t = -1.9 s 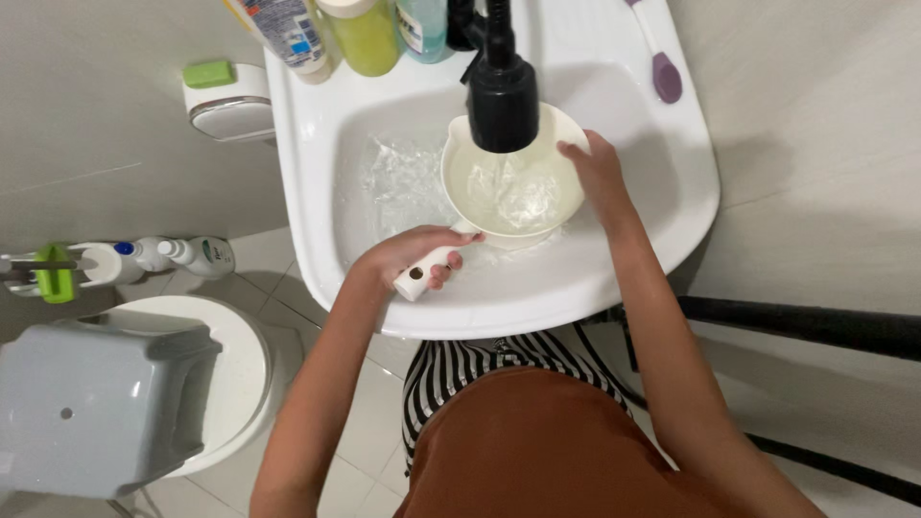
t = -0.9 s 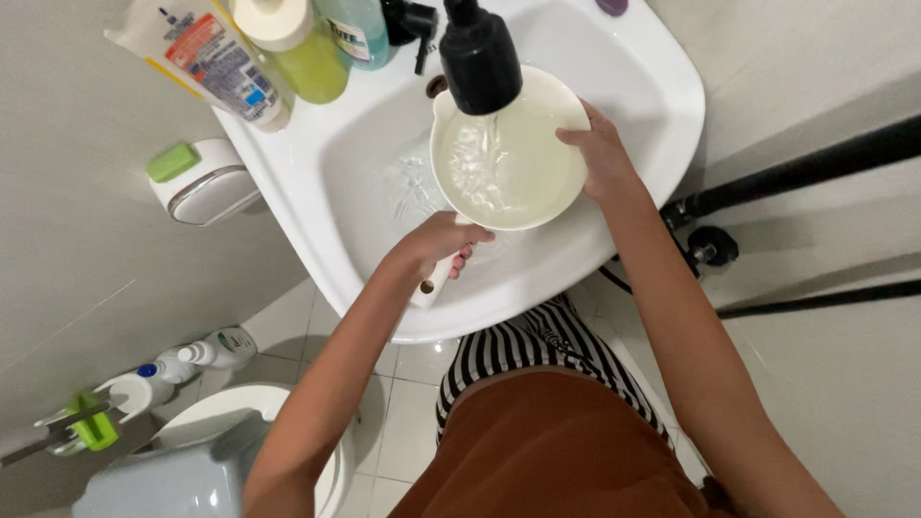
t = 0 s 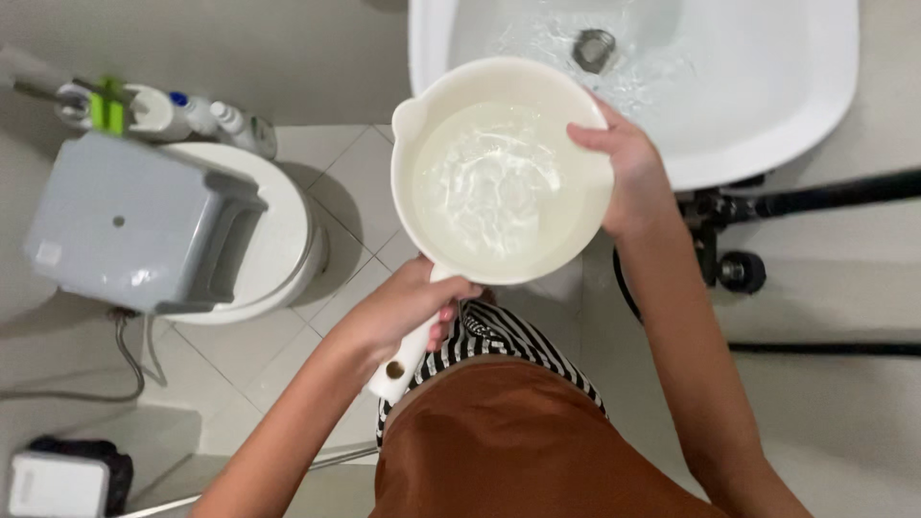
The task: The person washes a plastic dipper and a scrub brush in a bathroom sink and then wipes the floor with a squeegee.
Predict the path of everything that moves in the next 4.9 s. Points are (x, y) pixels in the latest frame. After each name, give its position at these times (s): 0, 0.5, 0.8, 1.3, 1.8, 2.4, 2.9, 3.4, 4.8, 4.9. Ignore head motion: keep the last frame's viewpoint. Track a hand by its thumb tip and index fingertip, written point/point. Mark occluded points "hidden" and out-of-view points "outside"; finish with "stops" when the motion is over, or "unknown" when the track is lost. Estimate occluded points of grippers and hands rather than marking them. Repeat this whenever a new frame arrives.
cream plastic dipper: (499, 177) (339, 211) (310, 167) (238, 74) outside (88, 18) (225, 126) (282, 113) (595, 30) (600, 36)
left hand: (473, 292)/(471, 290) (342, 290)/(346, 306) (288, 236)/(292, 231) (223, 143)/(237, 137) (130, 43)/(130, 44) (143, 79)/(155, 87) (253, 177)/(259, 187) (327, 175)/(331, 186) (528, 130)/(539, 135) (528, 119)/(536, 131)
right hand: (571, 130)/(554, 87) (379, 154)/(361, 142) (352, 117)/(342, 111) outside/(246, 3) outside outside (274, 23)/(272, 20) (418, 0)/outside (700, 147)/(693, 113) (686, 186)/(679, 153)

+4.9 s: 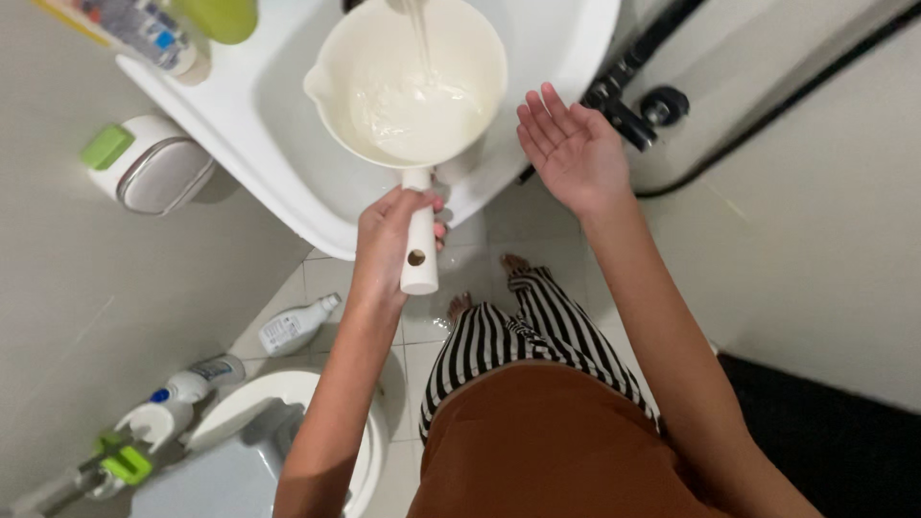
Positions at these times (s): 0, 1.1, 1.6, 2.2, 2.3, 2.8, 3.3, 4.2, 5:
cream plastic dipper: (412, 86) (895, 415) (918, 425) (463, 126) (428, 110) (388, 58) (409, 47) (409, 47) hidden
left hand: (427, 194)/(439, 190) outside/(860, 469) (782, 468)/(875, 465) (464, 239)/(466, 208) (427, 212)/(429, 189) (392, 156)/(391, 145) (367, 159)/(337, 155) (261, 402)/(240, 411) (299, 327)/(309, 319)
right hand: (576, 108)/(546, 91) (797, 348)/(798, 319) (920, 323)/(876, 292) (636, 101)/(584, 98) (588, 92)/(546, 90) (449, 44)/(438, 32) (382, 7)/(360, 48) (225, 383)/(214, 347) (315, 309)/(312, 295)

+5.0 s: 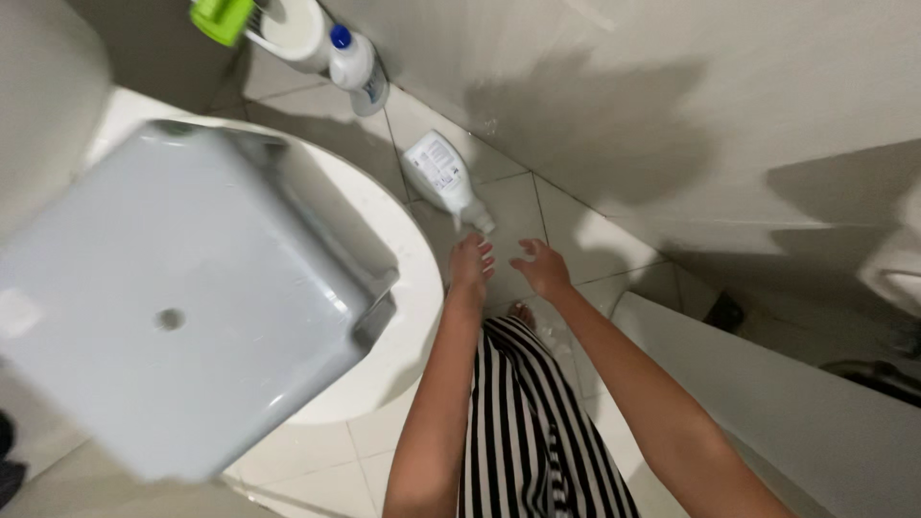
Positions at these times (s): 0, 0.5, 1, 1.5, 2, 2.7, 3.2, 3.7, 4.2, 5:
white bottle with white cap: (445, 177) (445, 177) (440, 175) (449, 175) (433, 146) (394, 112) stops
left hand: (476, 234)/(483, 237) (478, 226)/(467, 222) (496, 209)/(475, 196) (508, 230)/(492, 219) (437, 233)/(427, 220) (411, 201)/(403, 198) (423, 205)/(412, 206) (430, 218)/(420, 221) (434, 213)/(402, 186) outside
right hand: (509, 260)/(522, 241) (500, 243)/(508, 218) (497, 206)/(486, 207) (477, 203)/(492, 190) (427, 139)/(458, 131) (386, 105)/(403, 78) (373, 104)/(391, 64) (366, 90)/(394, 51) (491, 198)/(522, 179) outside

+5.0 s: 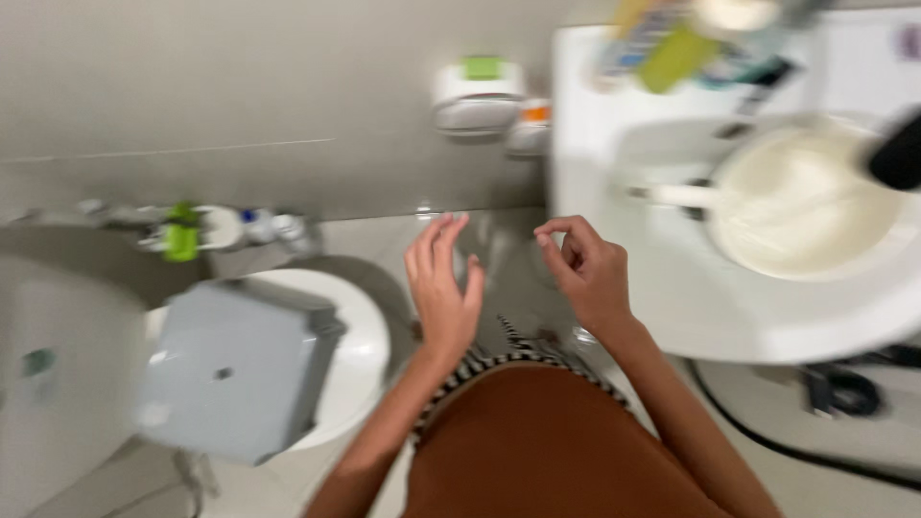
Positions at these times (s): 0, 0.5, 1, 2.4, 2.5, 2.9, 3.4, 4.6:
cream plastic dipper: (803, 199) (803, 199) (803, 199) (776, 206) (770, 215) (720, 229) (722, 208) (778, 306)
left hand: (471, 261)/(460, 219) (753, 233)/(769, 190) (767, 201)/(761, 204) (723, 232)/(691, 243) (722, 233)/(691, 241) (734, 297)/(701, 299) (775, 272)/(767, 269) (866, 484)/(831, 451)
right hand: (542, 238)/(544, 236) (836, 217)/(825, 215) (821, 163)/(805, 194) (857, 201)/(874, 187) (848, 195)/(860, 181) (709, 177)/(714, 163) (694, 188)/(689, 193) (781, 237)/(766, 215)

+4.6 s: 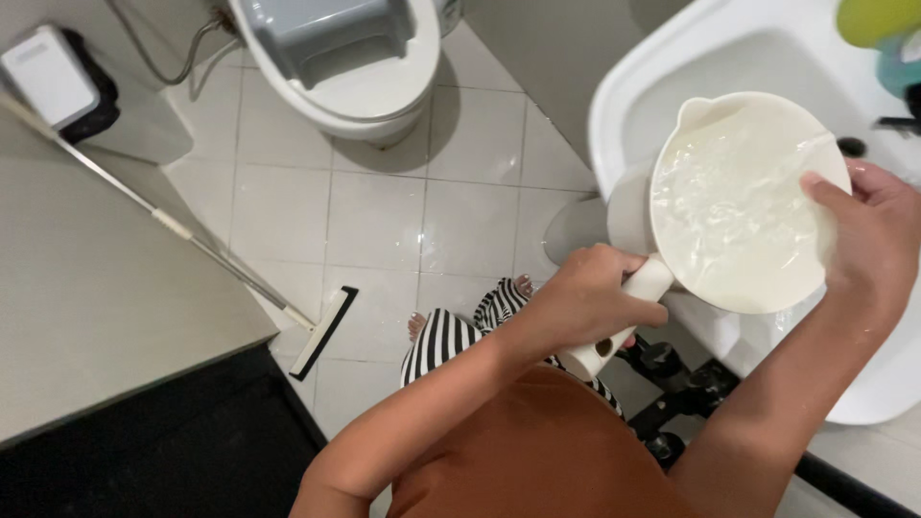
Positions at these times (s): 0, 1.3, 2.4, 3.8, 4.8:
cream plastic dipper: (741, 209) (266, 470) (253, 498) (320, 442) (279, 458)
left hand: (658, 318)/(657, 301) (311, 485)/(342, 490) (305, 494)/(329, 486) (340, 425)/(348, 423) (286, 448)/(300, 435)
right hand: (804, 179)/(812, 159) (223, 397)/(234, 409) (240, 359)/(243, 369) (303, 326)/(314, 328) (281, 390)/(239, 390)

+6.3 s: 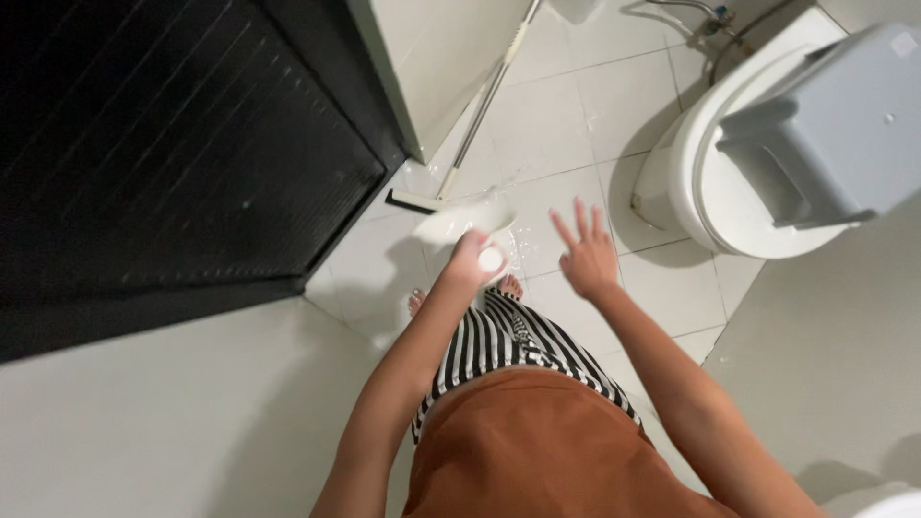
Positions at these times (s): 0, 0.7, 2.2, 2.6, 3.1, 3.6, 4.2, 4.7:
cream plastic dipper: (465, 233) (512, 142) outside outside outside (739, 305) (622, 159) (641, 138)
left hand: (483, 234)/(485, 234) (543, 152)/(545, 150) outside outside outside (664, 342)/(675, 314) (620, 160)/(617, 168) (626, 160)/(622, 165)
right hand: (567, 255)/(552, 209) (560, 271)/(553, 227) outside outside outside (729, 364)/(770, 336) (660, 189)/(663, 180) (702, 164)/(688, 161)

